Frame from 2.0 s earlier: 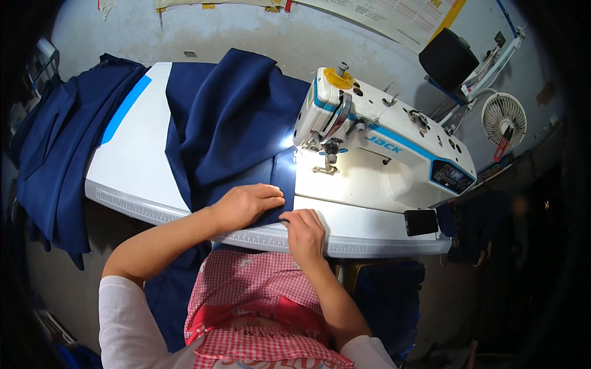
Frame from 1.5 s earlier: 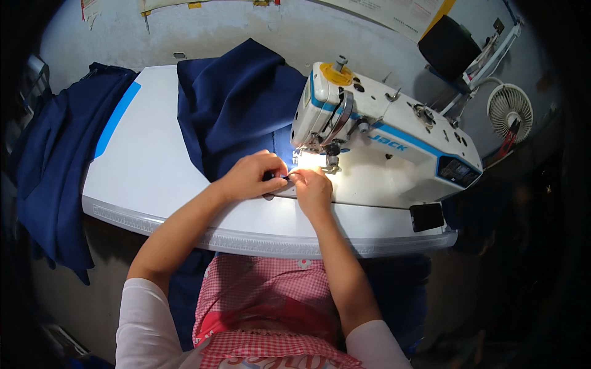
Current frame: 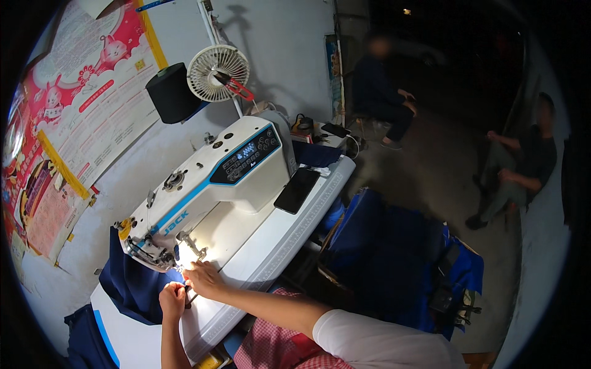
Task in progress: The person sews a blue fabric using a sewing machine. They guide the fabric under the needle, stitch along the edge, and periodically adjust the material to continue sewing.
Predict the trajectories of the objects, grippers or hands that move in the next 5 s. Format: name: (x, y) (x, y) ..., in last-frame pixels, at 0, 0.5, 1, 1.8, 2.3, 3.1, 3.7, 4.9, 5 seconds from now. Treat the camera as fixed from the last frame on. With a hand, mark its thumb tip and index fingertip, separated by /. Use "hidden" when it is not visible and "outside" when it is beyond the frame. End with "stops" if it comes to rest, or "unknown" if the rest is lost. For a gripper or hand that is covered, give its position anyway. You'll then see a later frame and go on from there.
navy blue fabric garment: (134, 284) (133, 282) (134, 279) (133, 282) (131, 278) (135, 281) (138, 276) (136, 272) (136, 271)
left hand: (181, 288)/(181, 288) (178, 287)/(178, 287) (178, 284)/(176, 286) (179, 288)/(181, 287) (175, 289)/(181, 288) (178, 289)/(183, 288) (182, 293)/(190, 283) stops
right hand: (191, 279)/(189, 277) (188, 279)/(190, 277) (190, 276)/(191, 272) (190, 274)/(188, 271) (194, 280)/(186, 275) (199, 280)/(191, 273) (202, 279)/(198, 276) (204, 277)/(201, 273) (204, 276)/(202, 272)

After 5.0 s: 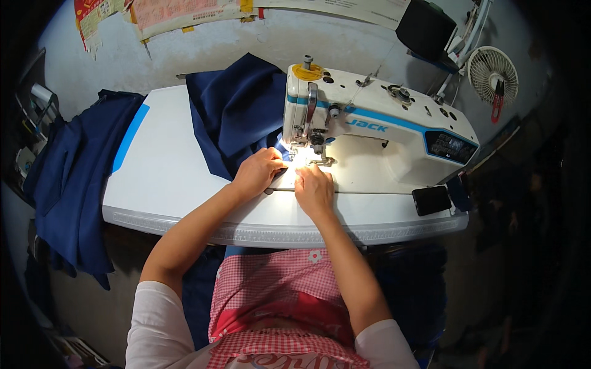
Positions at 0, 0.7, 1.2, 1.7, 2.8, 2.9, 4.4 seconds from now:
navy blue fabric garment: (237, 111) (233, 130) (239, 154) (224, 209) (204, 218) (204, 219) (179, 208)
left hand: (275, 168)/(284, 166) (284, 216)/(286, 206) (234, 247)/(240, 243) (215, 160)/(193, 143) (240, 190)/(239, 178) (241, 190)/(240, 179) (288, 179)/(289, 174)
right hand: (299, 177)/(299, 172) (228, 174)/(226, 159) (221, 203)/(216, 198) (244, 342)/(240, 345) (295, 293)/(299, 286) (297, 282)/(300, 275) (288, 198)/(299, 194)

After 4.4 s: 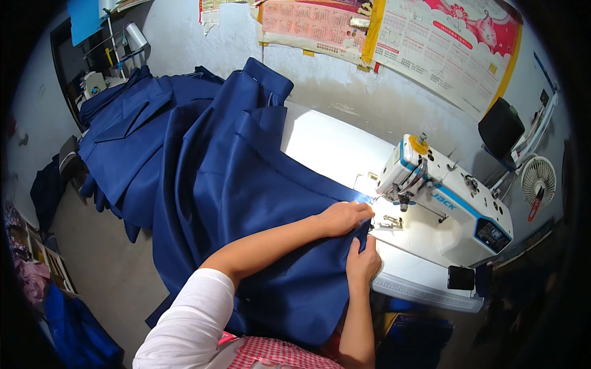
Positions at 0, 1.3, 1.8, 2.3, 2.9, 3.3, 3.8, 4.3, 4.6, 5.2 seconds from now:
navy blue fabric garment: (254, 208) (280, 217) (283, 225) (289, 210) (290, 194) (294, 192) (266, 219) (280, 224) (291, 217) (299, 223)
left hand: (361, 223)/(363, 219) (365, 248)/(367, 245) (295, 245)/(306, 216) (320, 195)/(318, 167) (324, 152)/(316, 133) (304, 126)/(305, 125) (264, 203)/(265, 191) (262, 163)/(259, 157) (280, 204)/(279, 184) (255, 178)/(253, 174)
right hand: (355, 238)/(364, 238) (376, 218)/(388, 221) (347, 305)/(348, 287) (352, 296)/(357, 270) (349, 283)/(353, 260) (348, 277)/(353, 256) (333, 297)/(349, 270) (339, 289)/(345, 276) (316, 298)/(317, 291) (362, 299)/(368, 275)

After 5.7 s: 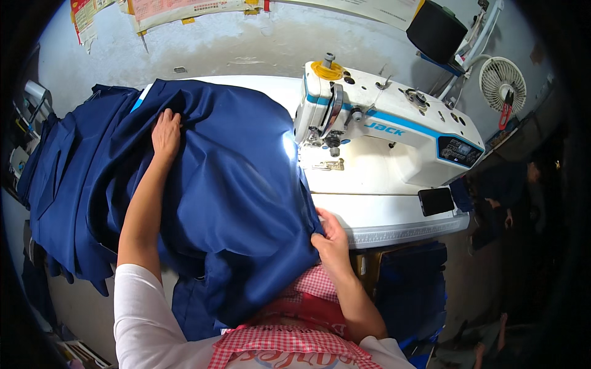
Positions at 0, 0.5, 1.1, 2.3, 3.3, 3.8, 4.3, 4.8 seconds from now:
navy blue fabric garment: (217, 189) (217, 198) (217, 195) (205, 173) (201, 167) (180, 145) (196, 162) (211, 151)
left hand: (179, 124)/(176, 119) (199, 223)/(186, 207) (176, 175)/(174, 171) (162, 117)/(158, 117) (172, 131)/(171, 129) (167, 124)/(164, 113) (155, 242)/(132, 226) (143, 219)/(147, 201)
right hand: (311, 235)/(313, 209) (295, 280)/(296, 265) (324, 268)/(328, 240) (301, 198)/(308, 179) (304, 210)/(313, 189) (277, 182)/(288, 168) (267, 178)/(279, 169) (281, 178)/(294, 171)

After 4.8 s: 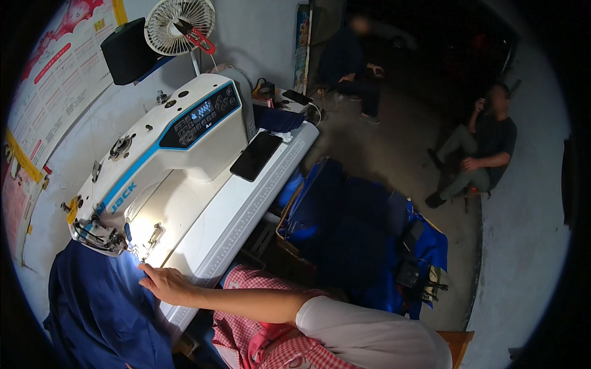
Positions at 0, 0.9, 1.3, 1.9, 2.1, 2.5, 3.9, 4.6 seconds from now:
navy blue fabric garment: (106, 304) (99, 298) (97, 296) (96, 297) (95, 294) (90, 296) (102, 314) (106, 310)
metal swing-arm seam guide: (152, 237) (152, 237) (152, 237) (152, 237) (152, 237) (152, 237) (169, 236) (174, 232)
left hand: outside/(128, 364) (110, 357)/(107, 355) (104, 348)/(102, 346) (81, 331)/(74, 321) (113, 303)/(110, 291) (143, 295)/(136, 281) (172, 291)/(160, 275) (146, 257)/(150, 250)
right hand: (142, 281)/(143, 267) (144, 280)/(141, 267) (145, 280)/(142, 267) (144, 281)/(140, 269) (147, 277)/(143, 265) (144, 271)/(142, 259) (159, 263)/(161, 255) (176, 261)/(171, 254)

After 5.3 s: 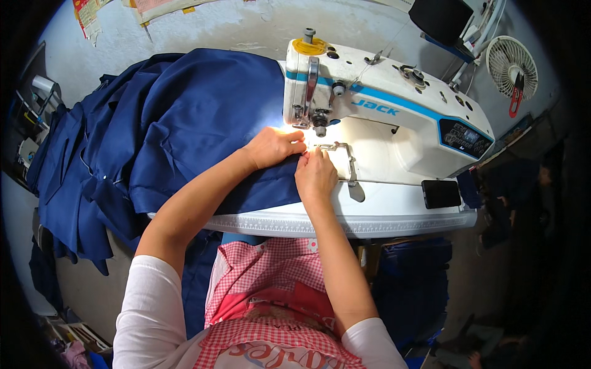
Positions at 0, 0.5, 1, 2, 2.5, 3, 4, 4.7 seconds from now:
navy blue fabric garment: (203, 134) (199, 131) (193, 131) (187, 116) (200, 109) (178, 114) (187, 124) (181, 126)
left hand: (295, 151)/(300, 149) (287, 166)/(295, 155) (289, 159)/(296, 154) (279, 159)/(278, 158) (274, 162)/(284, 158) (274, 157)/(287, 152) (279, 142)/(290, 139) (264, 135)/(268, 132)
right hand: (305, 155)/(311, 156) (298, 172)/(301, 168) (297, 168)/(301, 164) (284, 163)/(286, 158) (286, 166)/(289, 161) (283, 159)/(286, 157) (290, 166)/(294, 157) (290, 177)/(290, 167)

